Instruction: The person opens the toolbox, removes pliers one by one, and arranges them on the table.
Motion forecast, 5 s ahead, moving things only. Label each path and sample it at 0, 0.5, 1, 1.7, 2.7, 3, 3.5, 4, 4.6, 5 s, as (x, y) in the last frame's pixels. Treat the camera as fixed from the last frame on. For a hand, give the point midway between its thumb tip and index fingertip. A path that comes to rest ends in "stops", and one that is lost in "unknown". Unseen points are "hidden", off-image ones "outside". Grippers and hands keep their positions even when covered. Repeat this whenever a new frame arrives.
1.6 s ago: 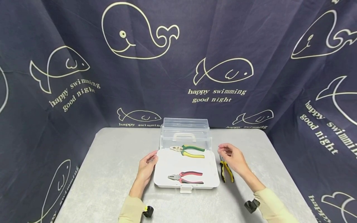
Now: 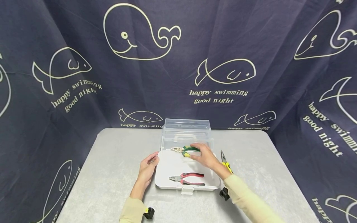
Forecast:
green and yellow pliers: (186, 151) (186, 151) (186, 151) (189, 149) (210, 146) (218, 147) (227, 149) (234, 155) (240, 163) (240, 165)
right hand: (194, 151) (192, 154) (186, 156) (188, 153) (210, 144) (219, 144) (230, 147) (236, 152) (242, 161) (242, 164)

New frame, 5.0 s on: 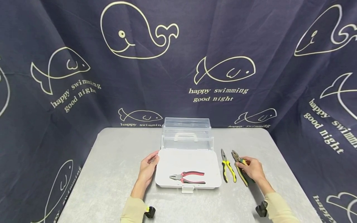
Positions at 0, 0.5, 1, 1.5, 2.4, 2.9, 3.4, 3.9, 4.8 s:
right hand: (243, 162) (244, 163) (244, 163) (240, 158) (223, 157) (209, 162) (197, 168) (190, 173) (187, 180)

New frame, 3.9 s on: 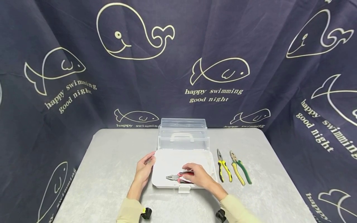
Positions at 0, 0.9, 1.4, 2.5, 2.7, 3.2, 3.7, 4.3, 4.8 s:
red and black pliers: (182, 177) (183, 177) (182, 177) (192, 166) (196, 163) (210, 157) (224, 154) (238, 155) (252, 157)
right hand: (186, 173) (184, 180) (182, 182) (190, 169) (195, 165) (211, 157) (225, 153) (240, 152) (252, 154)

